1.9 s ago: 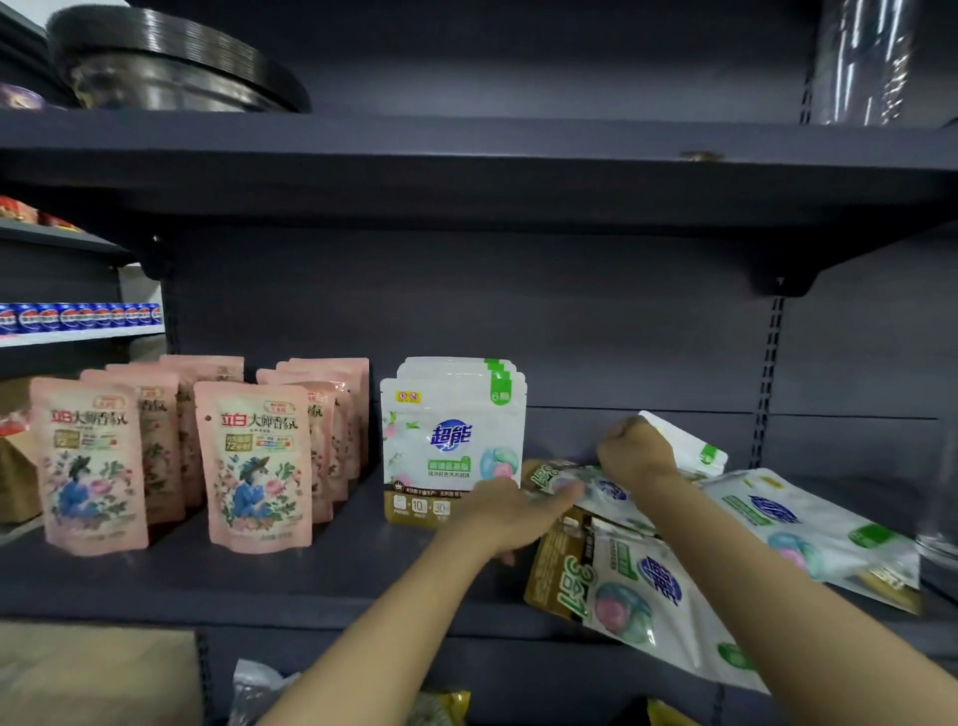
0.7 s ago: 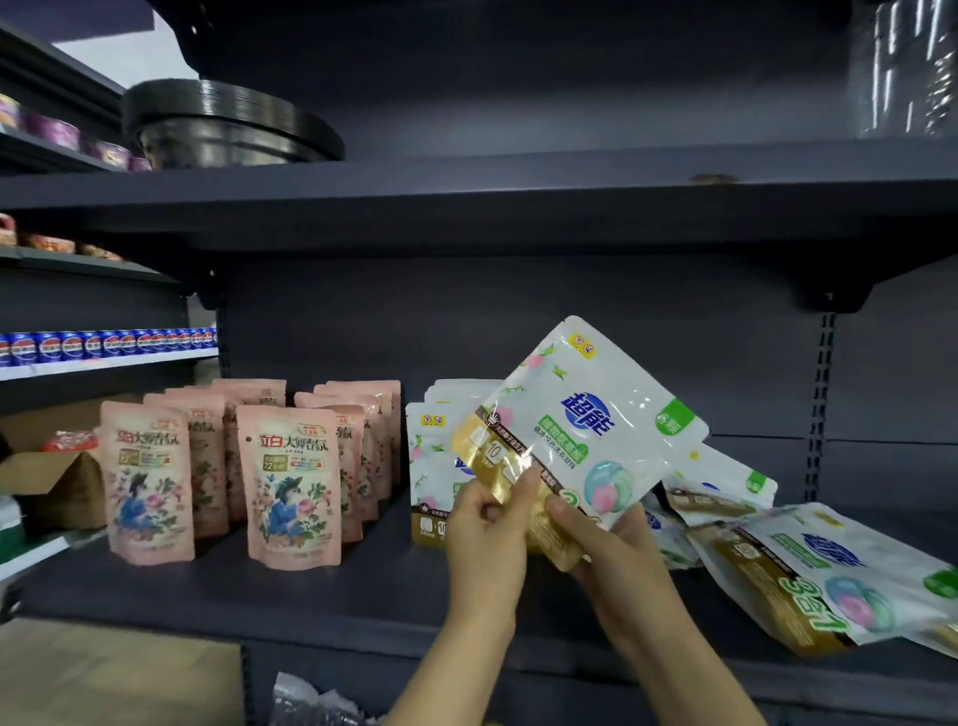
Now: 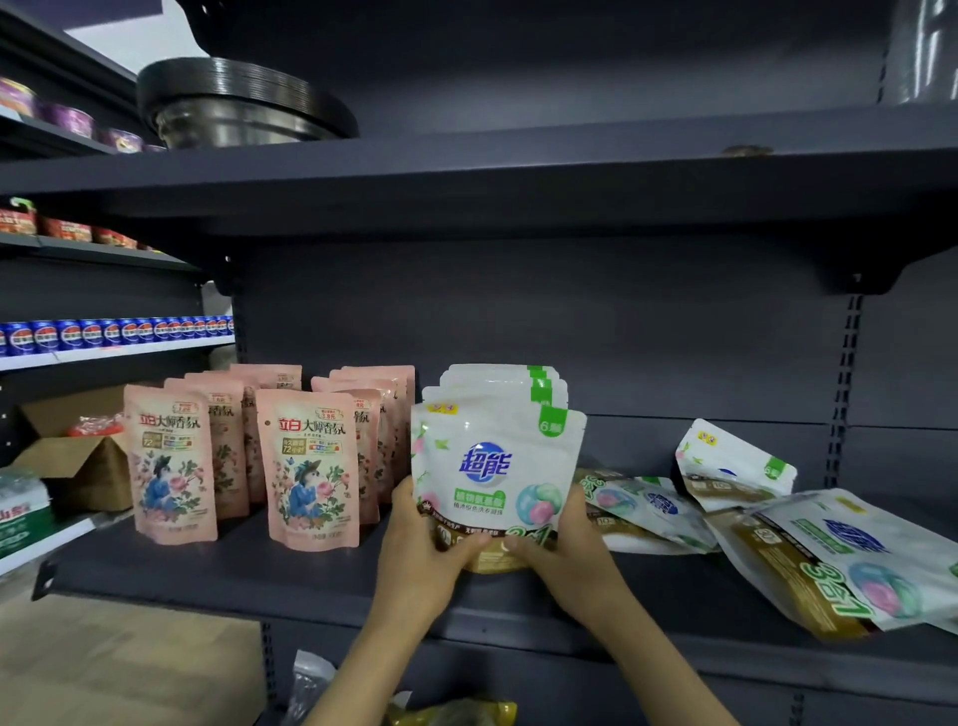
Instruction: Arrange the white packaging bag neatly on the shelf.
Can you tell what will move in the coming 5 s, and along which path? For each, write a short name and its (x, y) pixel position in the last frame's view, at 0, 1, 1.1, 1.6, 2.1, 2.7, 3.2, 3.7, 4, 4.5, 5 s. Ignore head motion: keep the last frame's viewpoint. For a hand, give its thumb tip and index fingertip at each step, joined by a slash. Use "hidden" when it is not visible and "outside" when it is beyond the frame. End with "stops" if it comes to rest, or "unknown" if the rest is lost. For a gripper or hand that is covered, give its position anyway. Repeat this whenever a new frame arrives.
white detergent pouch: (491, 479) (487, 486) (485, 485) (481, 491) (484, 487) (470, 483) stops
white detergent pouch: (629, 536) (629, 536) (629, 536) (629, 536) (629, 536) hidden hidden hidden (587, 431) (636, 408) (644, 416)
white detergent pouch: (651, 507) (651, 507) (651, 507) (651, 507) (651, 507) (651, 507) (651, 507) (662, 518) (681, 486) (698, 471) (698, 471)
left hand: (490, 536)/(442, 469) (479, 547)/(411, 469) (476, 547)/(408, 471) (512, 550)/(422, 456) (488, 523)/(420, 446) (615, 469)/(611, 440) (642, 441)/(635, 443) (655, 476)/(653, 482) (663, 398)/(664, 406) (697, 438)/(707, 366) (640, 414)/(610, 389)
right hand: (508, 543)/(533, 490) (506, 565)/(527, 501) (506, 564)/(529, 502) (420, 418)/(462, 331) (520, 562)/(525, 501) (610, 528)/(605, 484) (732, 483)/(704, 462) (737, 477)/(709, 470) (725, 465)/(709, 462) (668, 429)/(700, 390) (669, 435)/(676, 427)

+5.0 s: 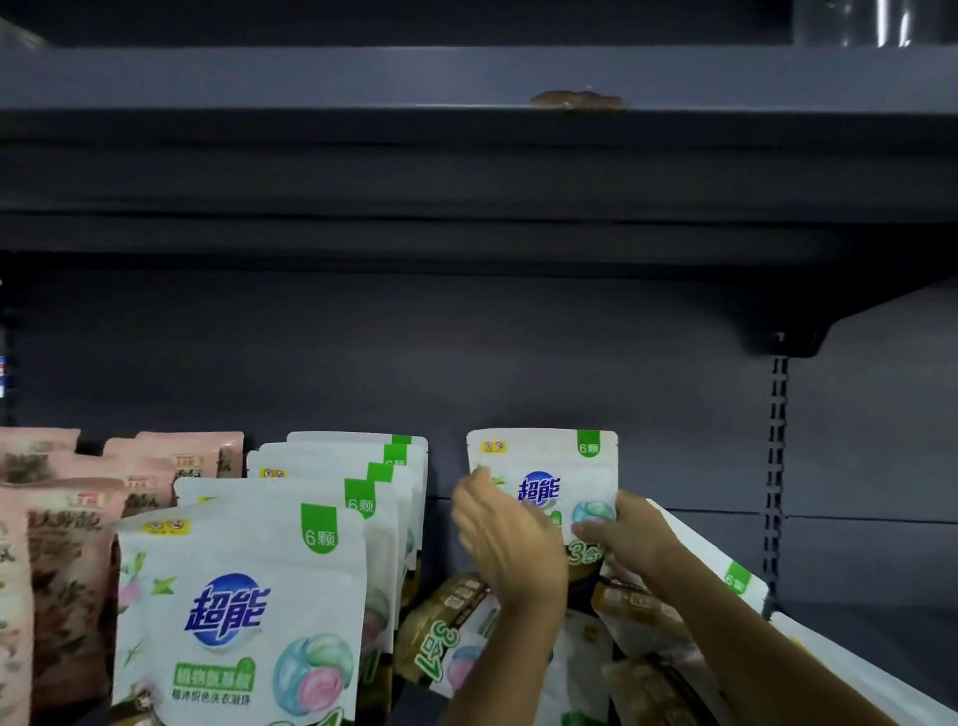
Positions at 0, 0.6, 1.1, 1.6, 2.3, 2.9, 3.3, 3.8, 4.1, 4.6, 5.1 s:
white detergent pouch: (543, 501) (543, 517) (561, 516) (555, 517) (577, 453) stops
white detergent pouch: (501, 651) (501, 651) (501, 651) (501, 651) (585, 583) (596, 499) (573, 548) (569, 550) (563, 545) stops
white detergent pouch: (689, 576) (689, 576) (689, 576) (689, 576) (689, 576) (689, 576) (689, 576) (689, 576) (689, 576) (689, 576) (747, 602)
left hand: (530, 504)/(492, 469) (501, 559)/(472, 539) (512, 571)/(492, 545) (502, 586)/(485, 566) (535, 462)/(542, 440) (488, 520)/(487, 511) (542, 569)/(498, 553) (547, 592)/(500, 569) (536, 593)/(497, 564) (539, 597)/(481, 552) (696, 564)/(676, 554)
right hand: (570, 531)/(583, 517) (574, 549)/(606, 526) (591, 540)/(623, 526) (588, 564)/(617, 533) (661, 555)/(664, 561) (592, 556)/(607, 517) (599, 581)/(628, 535) (599, 590)/(628, 545) (595, 585)/(625, 542) (623, 565)/(641, 536) (780, 589)/(781, 585)

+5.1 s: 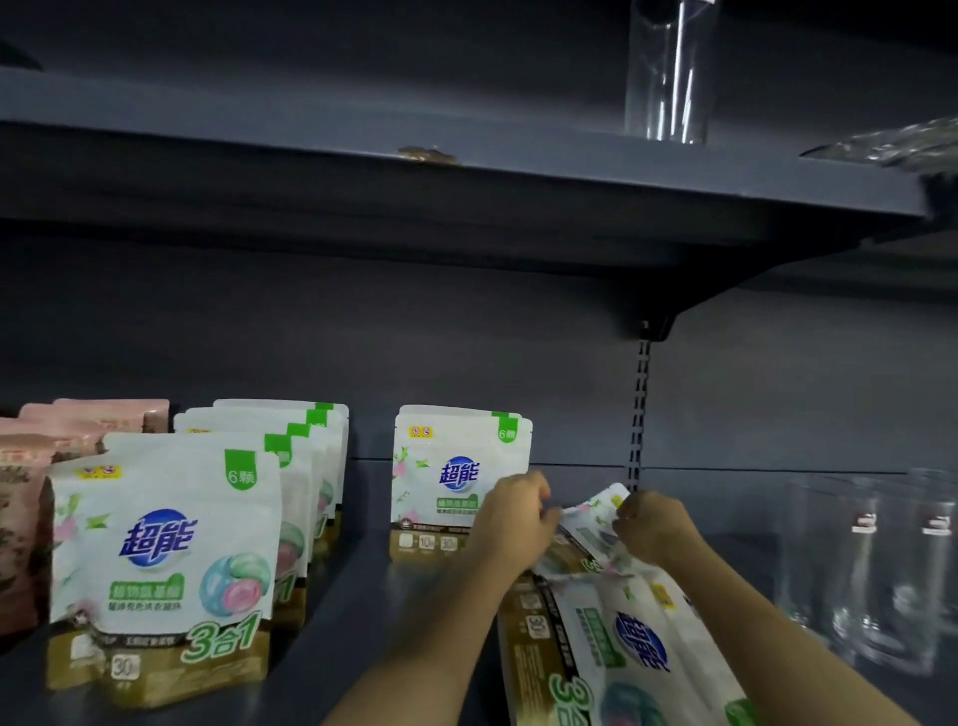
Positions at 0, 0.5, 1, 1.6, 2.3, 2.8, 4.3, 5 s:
white detergent pouch: (594, 527) (621, 530) (625, 401) (519, 450) (464, 509) (459, 510) (471, 441) (471, 441)
white detergent pouch: (621, 659) (621, 659) (621, 659) (621, 659) (621, 659) (621, 659) (516, 545) (467, 557)
left hand: (557, 499)/(545, 493) (568, 508)/(567, 511) (607, 431)/(599, 433) (479, 483)/(443, 502) (434, 549)/(414, 542) (428, 545)/(354, 507) (435, 537)/(409, 543) (404, 586)/(394, 557)
right hand: (621, 518)/(627, 517) (656, 550)/(662, 548) (612, 480)/(610, 473) (533, 498)/(557, 453) (485, 555)/(516, 509) (494, 543)/(519, 510) (474, 614)/(531, 533) (473, 631)/(520, 514)

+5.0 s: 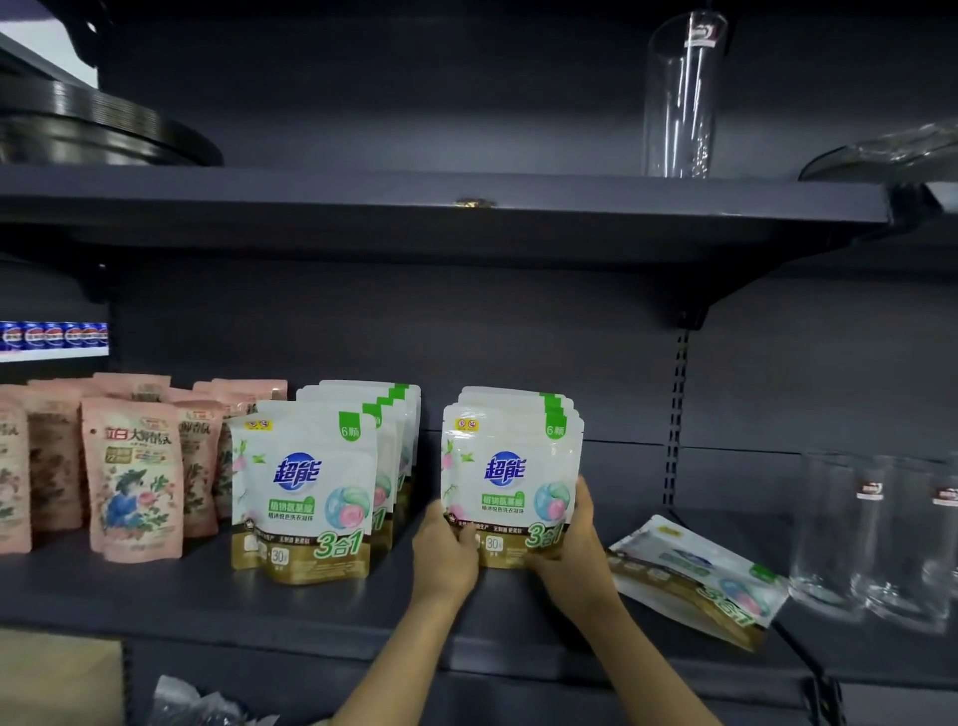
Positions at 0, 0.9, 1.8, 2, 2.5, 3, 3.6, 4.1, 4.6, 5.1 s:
white detergent pouch: (509, 486) (513, 420) stops
white detergent pouch: (696, 579) (681, 566) (702, 460) (637, 455) (522, 493) (509, 508) stops
left hand: (466, 523)/(458, 502) (656, 515)/(644, 503) (630, 448)/(629, 426) (561, 452)/(567, 432) (496, 525)/(458, 471) (496, 560)/(452, 498) (486, 558)/(455, 500) (415, 452)/(470, 469) (427, 471)/(481, 485) (440, 470)/(485, 480)
right hand: (519, 561)/(560, 474) (711, 560)/(717, 542) (696, 542)/(762, 526) (635, 517)/(705, 490) (552, 553)/(581, 515) (533, 577)/(566, 528) (535, 580)/(571, 527) (613, 472)/(602, 489) (575, 492)/(534, 498) (527, 529)/(519, 495)

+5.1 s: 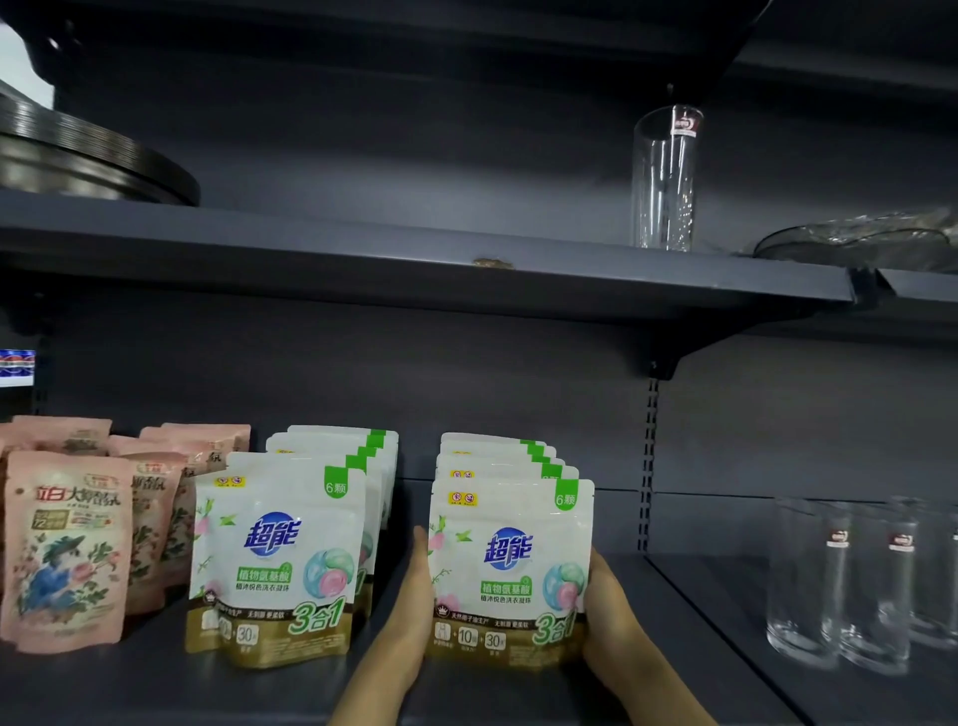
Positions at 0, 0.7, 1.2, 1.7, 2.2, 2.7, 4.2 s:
left hand: (425, 527)/(474, 536) (412, 501)/(476, 520) (416, 501)/(477, 519) (418, 432)/(439, 452) (350, 343)/(371, 334) (171, 428)/(188, 417) (200, 527)/(247, 544)
right hand: (528, 592)/(508, 551) (544, 565)/(514, 535) (548, 529)/(526, 533) (624, 452)/(608, 448) (485, 395)/(451, 384) (371, 466)/(379, 440) (371, 553)/(349, 567)

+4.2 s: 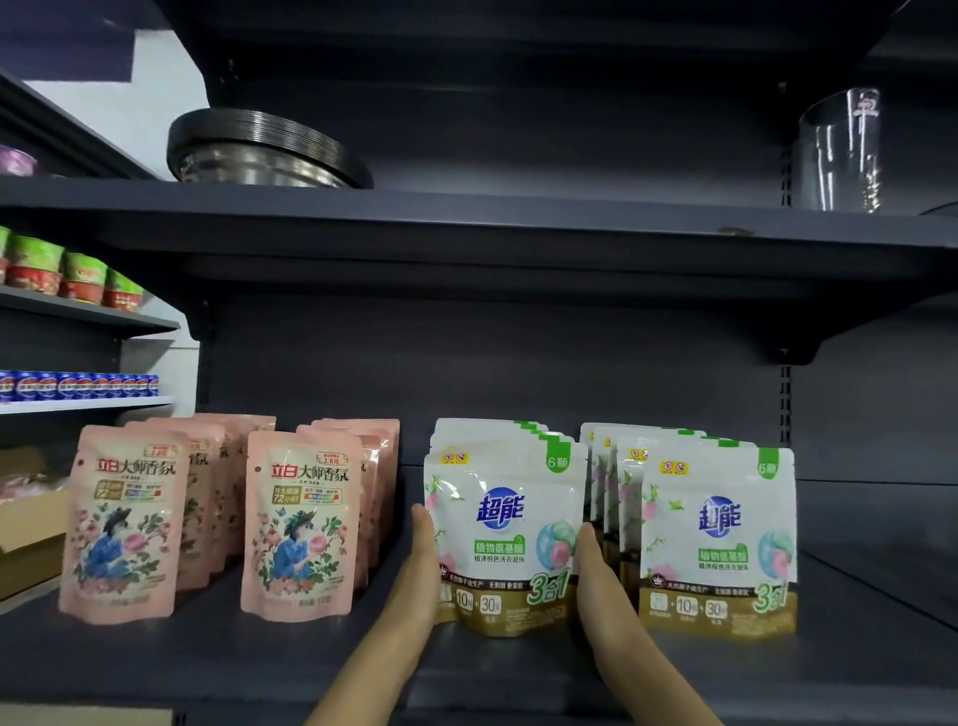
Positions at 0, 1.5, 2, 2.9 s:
left hand: (426, 500)/(476, 514) (227, 480)/(237, 458) (241, 506)/(300, 525) (223, 450)/(263, 462)
right hand: (577, 527)/(540, 545) (363, 496)/(391, 465) (375, 509)/(328, 523) (364, 466)/(379, 466)

